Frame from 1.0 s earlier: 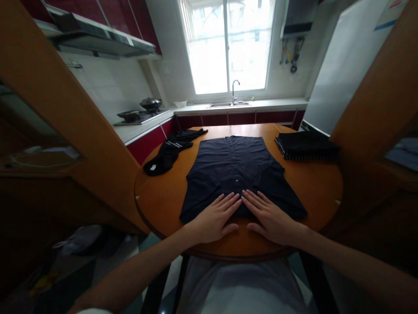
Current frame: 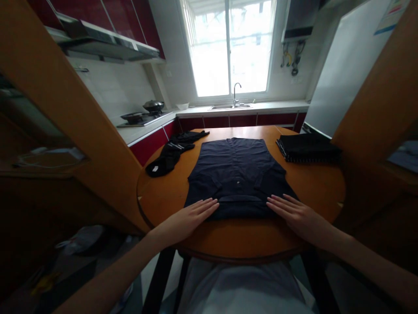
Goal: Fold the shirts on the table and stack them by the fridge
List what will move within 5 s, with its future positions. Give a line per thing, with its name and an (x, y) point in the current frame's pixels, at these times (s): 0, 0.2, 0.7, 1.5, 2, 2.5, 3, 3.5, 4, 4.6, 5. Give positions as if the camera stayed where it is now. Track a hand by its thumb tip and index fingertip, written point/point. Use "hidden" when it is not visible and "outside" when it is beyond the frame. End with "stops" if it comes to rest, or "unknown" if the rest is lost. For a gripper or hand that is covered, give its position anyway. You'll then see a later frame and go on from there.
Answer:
navy blue button-up shirt: (238, 178) (238, 178) (238, 179) (237, 172) (235, 169) (235, 169) (234, 168) (235, 167) (235, 166) (234, 168) (236, 184)
left hand: (199, 215)/(221, 207) (195, 220)/(212, 215) (193, 220)/(205, 215) (204, 169)/(200, 174) (207, 163)/(206, 167) (205, 163)/(206, 165) (205, 161)/(205, 163) (237, 172)/(239, 163) (210, 170)/(209, 162) (188, 193)/(201, 188) (181, 198)/(189, 194)
right hand: (288, 214)/(266, 204) (295, 216)/(276, 211) (300, 216)/(286, 214) (269, 164)/(271, 167) (260, 160)/(265, 163) (261, 158)/(262, 160) (259, 157)/(260, 158) (234, 169)/(232, 160) (264, 164)/(265, 157) (283, 185)/(276, 187) (283, 191)/(282, 193)

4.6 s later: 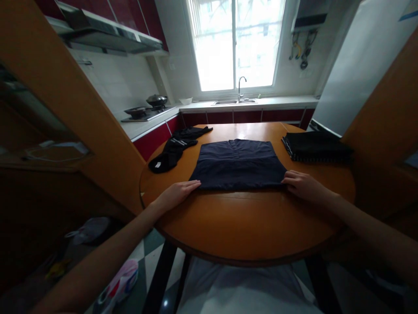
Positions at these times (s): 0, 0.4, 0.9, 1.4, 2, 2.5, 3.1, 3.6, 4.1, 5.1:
navy blue button-up shirt: (238, 166) (240, 182) (239, 184) (240, 180) stops
left hand: (190, 191)/(203, 186) (183, 196)/(191, 192) (209, 173)/(207, 176) (210, 169)/(207, 171) (238, 198)/(241, 183) (213, 197)/(214, 182) (214, 179)/(212, 168) (209, 162)/(206, 156) (238, 190)/(239, 175) (210, 211)/(218, 194)
right hand: (288, 185)/(281, 187) (288, 192)/(287, 194) (271, 174)/(273, 177) (269, 169)/(271, 172) (243, 200)/(242, 183) (271, 195)/(274, 180) (262, 176)/(262, 166) (268, 158)/(268, 153) (246, 190)/(243, 174) (273, 204)/(267, 187)

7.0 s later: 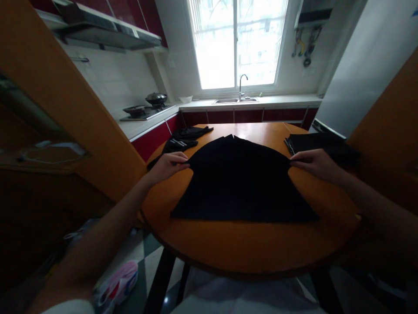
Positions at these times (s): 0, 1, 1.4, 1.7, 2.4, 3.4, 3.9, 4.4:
navy blue button-up shirt: (241, 181) (243, 196) (242, 187) (239, 184) (241, 196) stops
left hand: (190, 166)/(190, 166) (182, 202)/(186, 203) (191, 153)/(191, 152) (206, 145)/(203, 145) (225, 149)/(229, 148) (210, 164)/(224, 161) (226, 146)/(227, 144) (232, 150)/(236, 149)
right hand: (289, 163)/(289, 163) (303, 202)/(301, 205) (289, 149)/(288, 150) (274, 143)/(274, 143) (249, 152)/(245, 151) (253, 158)/(244, 153) (251, 143)/(248, 143) (242, 154)/(239, 150)

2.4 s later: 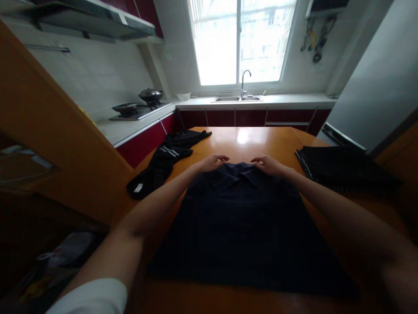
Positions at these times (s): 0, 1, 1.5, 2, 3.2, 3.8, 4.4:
navy blue button-up shirt: (244, 225) (245, 225) (243, 223) (243, 222) (245, 218) (244, 208) (247, 210)
left hand: (225, 164)/(230, 161) (207, 183)/(224, 179) (226, 158)/(228, 156) (234, 165)/(239, 163) (200, 193)/(198, 193) (204, 189)/(202, 190) (234, 222)/(242, 204)
right hand: (255, 167)/(250, 164) (259, 176)/(249, 169) (258, 156)/(253, 156) (246, 169)/(241, 163) (291, 196)/(292, 198) (286, 190)/(285, 192) (258, 230)/(249, 209)

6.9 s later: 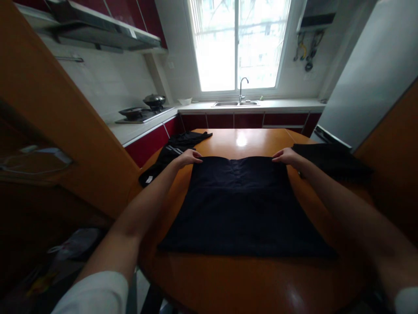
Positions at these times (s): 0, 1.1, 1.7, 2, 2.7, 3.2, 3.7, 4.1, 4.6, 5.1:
navy blue button-up shirt: (241, 206) (244, 219) (243, 221) (244, 222) (245, 222) (245, 222) (241, 217) (242, 221) (246, 226) (244, 209)
right hand: (270, 161)/(272, 159) (304, 220)/(292, 216) (261, 227)/(256, 223) (261, 241)/(256, 236) (268, 237)/(267, 240) (257, 207)/(250, 207) (265, 203)/(269, 187) (279, 211)/(278, 193) (265, 279)/(251, 245) (254, 233)/(246, 212)

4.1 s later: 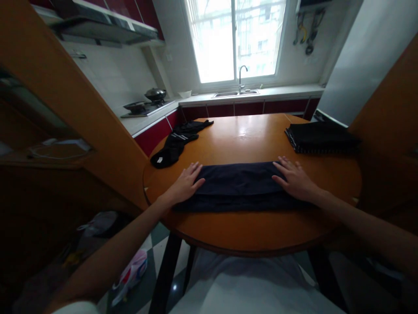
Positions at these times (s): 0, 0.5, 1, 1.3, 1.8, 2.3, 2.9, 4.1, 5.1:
navy blue button-up shirt: (241, 187) (243, 185) (242, 176) (241, 167) (241, 167) (241, 168) (242, 168) (237, 168) (237, 168)
left hand: (205, 179)/(204, 167) (226, 211)/(237, 196) (242, 199)/(248, 177) (239, 179)/(246, 169) (239, 178)/(246, 176) (232, 177)/(238, 177) (231, 175)/(235, 176) (243, 162)/(246, 153) (256, 173)/(257, 163)
right hand: (273, 177)/(273, 164) (259, 222)/(248, 200) (252, 194)/(244, 179) (247, 168)/(243, 161) (245, 174)/(241, 163) (246, 177)/(242, 168) (250, 172)/(249, 175) (246, 158)/(247, 149) (285, 151)/(282, 147)

